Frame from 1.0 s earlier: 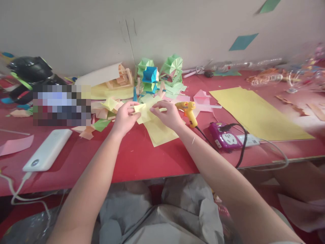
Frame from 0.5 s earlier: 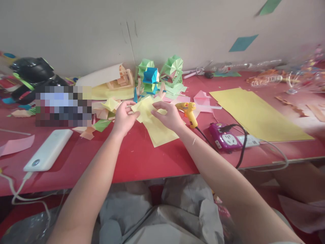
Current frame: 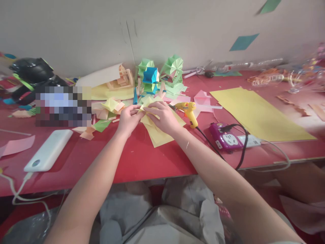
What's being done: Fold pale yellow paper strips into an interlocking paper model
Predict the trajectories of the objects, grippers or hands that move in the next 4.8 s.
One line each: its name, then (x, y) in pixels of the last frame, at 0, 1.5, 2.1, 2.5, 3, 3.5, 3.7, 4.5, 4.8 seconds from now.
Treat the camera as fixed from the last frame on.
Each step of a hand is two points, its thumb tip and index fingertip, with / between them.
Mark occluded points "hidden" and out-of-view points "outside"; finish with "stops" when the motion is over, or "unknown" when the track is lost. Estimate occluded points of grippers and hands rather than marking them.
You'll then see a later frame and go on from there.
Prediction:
small pale yellow paper square: (143, 110) (147, 110) (149, 110) (150, 112) (149, 112) (152, 109) (154, 109) (150, 107) (147, 112)
left hand: (145, 112)/(143, 107) (146, 113)/(143, 109) (149, 117)/(151, 108) (150, 116)/(152, 111) (150, 117)/(153, 113) (155, 115)/(151, 110) (155, 117)/(155, 108) (154, 114)/(147, 100) (143, 102)/(149, 107)
right hand: (149, 113)/(143, 111) (154, 110)/(153, 102) (158, 110)/(151, 108) (160, 112)/(153, 111) (158, 111)/(150, 110) (157, 107)/(156, 106) (158, 107)/(157, 107) (154, 106)/(157, 101) (155, 111)/(150, 109)

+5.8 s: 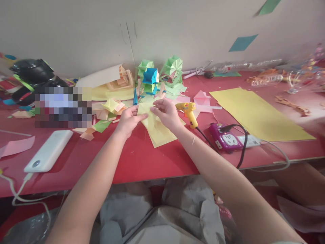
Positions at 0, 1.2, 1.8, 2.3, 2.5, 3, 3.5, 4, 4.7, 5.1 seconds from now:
left hand: (151, 115)/(147, 108) (148, 108)/(148, 108) (151, 118)/(146, 109) (145, 110)/(144, 106) (143, 110)/(145, 106) (145, 112)/(146, 106) (145, 112)/(146, 107) (145, 111)/(145, 107) (144, 112)/(143, 108) (142, 113)/(143, 109)
right hand: (149, 108)/(154, 106) (150, 109)/(150, 105) (150, 108)/(150, 106) (150, 115)/(148, 113) (150, 115)/(147, 115) (149, 113)/(144, 117) (147, 114)/(141, 117) (147, 113)/(146, 115) stops

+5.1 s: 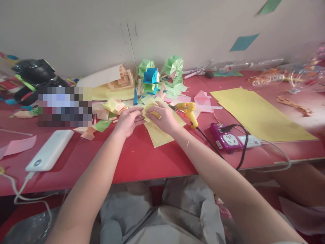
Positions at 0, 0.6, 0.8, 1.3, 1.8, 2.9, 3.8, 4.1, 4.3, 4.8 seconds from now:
right hand: (148, 113)/(146, 114) (150, 111)/(149, 115) (150, 112)/(150, 114) (149, 116)/(155, 119) (147, 122)/(160, 122) (149, 107)/(153, 110) (149, 107)/(152, 111) (148, 110)/(152, 114) (148, 108)/(152, 115) (149, 106)/(151, 108)

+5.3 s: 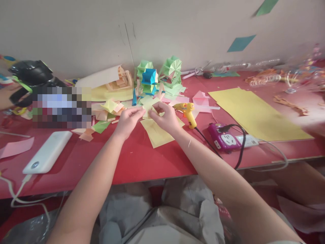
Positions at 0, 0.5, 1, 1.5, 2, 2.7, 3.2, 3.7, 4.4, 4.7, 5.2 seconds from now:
left hand: (146, 111)/(147, 112) (149, 111)/(146, 110) (149, 110)/(146, 110) (149, 112)/(146, 110) (144, 109)/(141, 108) (144, 110)/(144, 107) (144, 109)/(144, 107) (142, 108)/(141, 107) (138, 104)/(136, 102) (140, 104)/(138, 98) (143, 107)/(141, 104)
right hand: (151, 112)/(154, 113) (150, 112)/(150, 114) (149, 112)/(148, 115) (149, 112)/(148, 114) (149, 113)/(142, 115) (147, 111)/(142, 112) (147, 111)/(143, 114) (146, 112)/(140, 114) (141, 114)/(136, 104) (144, 106)/(146, 101) (150, 102)/(151, 108)

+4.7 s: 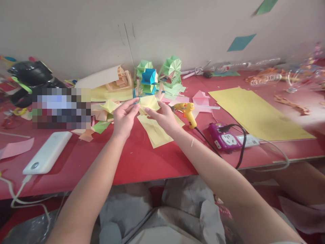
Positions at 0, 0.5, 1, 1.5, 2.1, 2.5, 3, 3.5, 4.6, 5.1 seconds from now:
small pale yellow paper square: (148, 104) (149, 105) (147, 111) (146, 109) (148, 109) (150, 107) (145, 112) (142, 115) (144, 113) (146, 110)
left hand: (140, 104)/(138, 98) (143, 107)/(140, 104) (146, 111)/(144, 107) (145, 114)/(142, 108) (150, 119)/(146, 108) (147, 109)/(148, 110) (143, 108)/(143, 108) (137, 105)/(140, 107) (139, 107)/(139, 105) (148, 112)/(147, 116)
right hand: (144, 107)/(146, 101) (150, 102)/(151, 108) (145, 107)/(148, 113) (147, 109)/(148, 100) (148, 107)/(150, 110) (147, 109)/(149, 112) (147, 111)/(146, 113) (150, 118)/(143, 117) (147, 109)/(147, 107) (148, 113)/(144, 106)

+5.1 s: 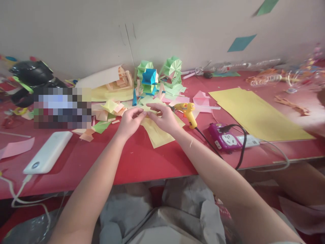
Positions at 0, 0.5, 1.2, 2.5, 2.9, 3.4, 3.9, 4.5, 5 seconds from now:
small pale yellow paper square: (147, 110) (148, 111) (148, 111) (143, 112) (142, 105) (147, 103) (143, 103) stops
left hand: (148, 112)/(147, 116) (148, 113)/(147, 114) (150, 113)/(147, 109) (143, 105)/(141, 109) (136, 102)/(134, 105) (140, 103)/(137, 106) (135, 101)/(133, 104) stops
right hand: (148, 113)/(145, 106) (149, 111)/(149, 110) (151, 113)/(151, 114) (145, 113)/(142, 115) (144, 111)/(146, 117) (145, 106)/(151, 114) (143, 109)/(149, 119) (144, 107)/(152, 120) (149, 104)/(149, 112)

